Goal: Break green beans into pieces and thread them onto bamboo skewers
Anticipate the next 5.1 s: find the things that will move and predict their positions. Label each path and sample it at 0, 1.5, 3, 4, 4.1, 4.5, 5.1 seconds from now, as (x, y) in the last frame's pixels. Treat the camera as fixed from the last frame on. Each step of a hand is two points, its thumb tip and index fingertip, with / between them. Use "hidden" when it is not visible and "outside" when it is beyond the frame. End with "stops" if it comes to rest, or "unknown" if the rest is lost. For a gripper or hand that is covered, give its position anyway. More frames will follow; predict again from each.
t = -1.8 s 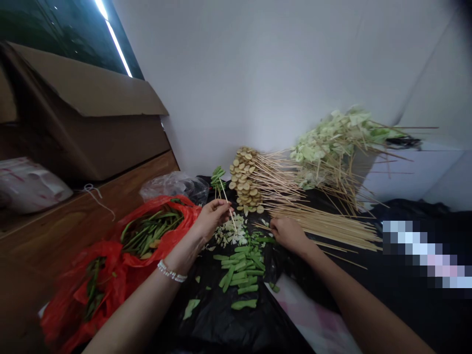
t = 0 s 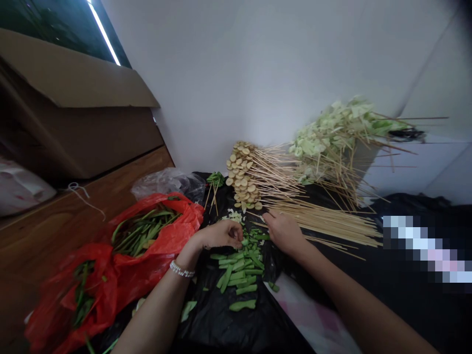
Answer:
green bean piece: hidden (242, 212) (242, 210) (248, 206) (249, 205) (248, 207) (245, 209)
left hand: (244, 249)/(243, 243) (241, 211)/(240, 210) (241, 214)/(240, 212) (257, 233)/(255, 229) (261, 251)/(260, 247) (260, 264)/(262, 262) (241, 213)/(239, 210)

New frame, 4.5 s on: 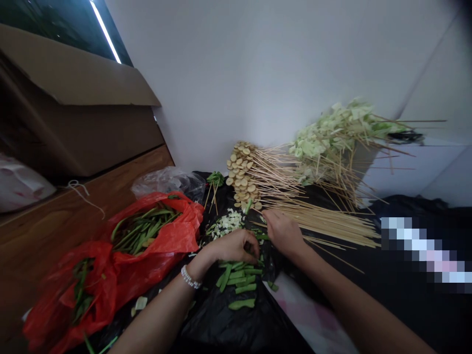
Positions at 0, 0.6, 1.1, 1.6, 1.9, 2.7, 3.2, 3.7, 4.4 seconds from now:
left hand: (260, 263)/(262, 261) (241, 213)/(239, 210) (243, 211)/(242, 207) (240, 211)/(239, 208) (242, 213)/(242, 209) (240, 211)/(239, 208) (242, 213)/(241, 209) (245, 216)/(245, 215) (244, 214)/(243, 213)
right hand: (267, 218)/(262, 217) (263, 219)/(259, 221) (262, 221)/(259, 223) (262, 222)/(259, 224) (261, 222)/(257, 224) stops

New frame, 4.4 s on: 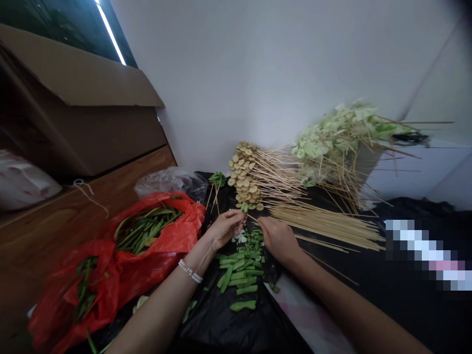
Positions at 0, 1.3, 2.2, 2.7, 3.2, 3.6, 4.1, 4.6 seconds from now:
green bean piece: (244, 210) (256, 220) stops
green bean piece: hidden hidden hidden hidden (231, 238) (235, 220) (238, 214) (242, 210)
left hand: (246, 215)/(245, 213) (242, 211)/(241, 210) (248, 229)/(249, 228) (239, 270)/(242, 259) (247, 225)/(249, 232) (238, 208)/(242, 207) (241, 219)/(243, 209) (244, 215)/(244, 211)

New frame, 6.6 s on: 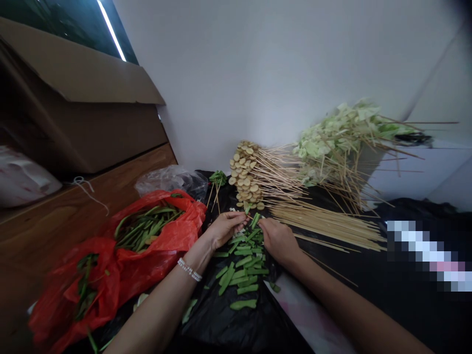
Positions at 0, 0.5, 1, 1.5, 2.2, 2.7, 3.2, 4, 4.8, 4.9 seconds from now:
green bean piece: (246, 211) (255, 215) stops
green bean piece: hidden hidden hidden (241, 210) (243, 210) (245, 210) (246, 209) (250, 219) stops
left hand: (248, 217)/(247, 216) (254, 228)/(251, 227) (252, 232)/(251, 232) (241, 210)/(242, 210) (242, 211)/(242, 210) (244, 213)/(243, 212) (247, 216)/(246, 215) (251, 219)/(250, 218) (236, 244)/(237, 241) (235, 242)/(236, 241)

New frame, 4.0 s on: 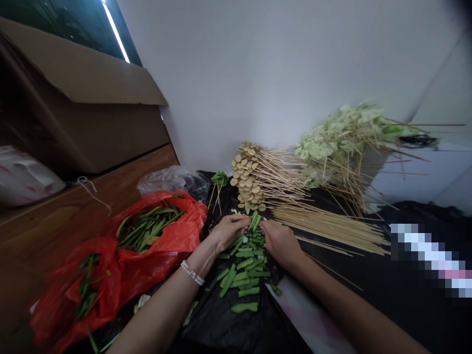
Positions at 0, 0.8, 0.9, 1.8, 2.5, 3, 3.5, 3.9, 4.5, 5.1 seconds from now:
left hand: (252, 221)/(251, 220) (238, 245)/(238, 242) (237, 244)/(238, 243) (243, 213)/(241, 211) (243, 213)/(241, 210) (244, 214)/(243, 211) (242, 213)/(243, 211) (243, 213)/(242, 211) (246, 217)/(244, 214) (248, 218)/(246, 216)

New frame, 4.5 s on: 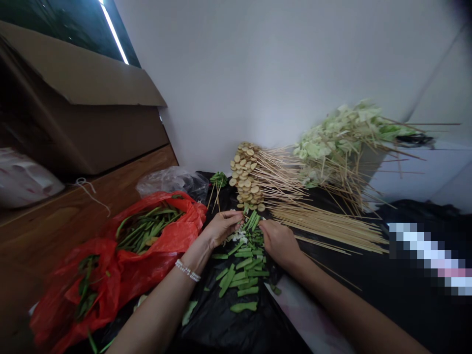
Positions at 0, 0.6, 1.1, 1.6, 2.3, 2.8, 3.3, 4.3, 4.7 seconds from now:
bamboo skewer: (302, 251) (300, 252) (290, 245) stops
green bean piece: (257, 222) (255, 223) (249, 211) (250, 216) stops
green bean piece: (254, 220) (252, 221) (246, 210) (246, 213) (245, 213) (247, 215) stops
green bean piece: (251, 218) (249, 219) (243, 210) (241, 212) (242, 212) (245, 210) (246, 211) stops
green bean piece: (246, 210) (246, 213) (238, 210) (235, 214) (236, 212) (239, 208) stops

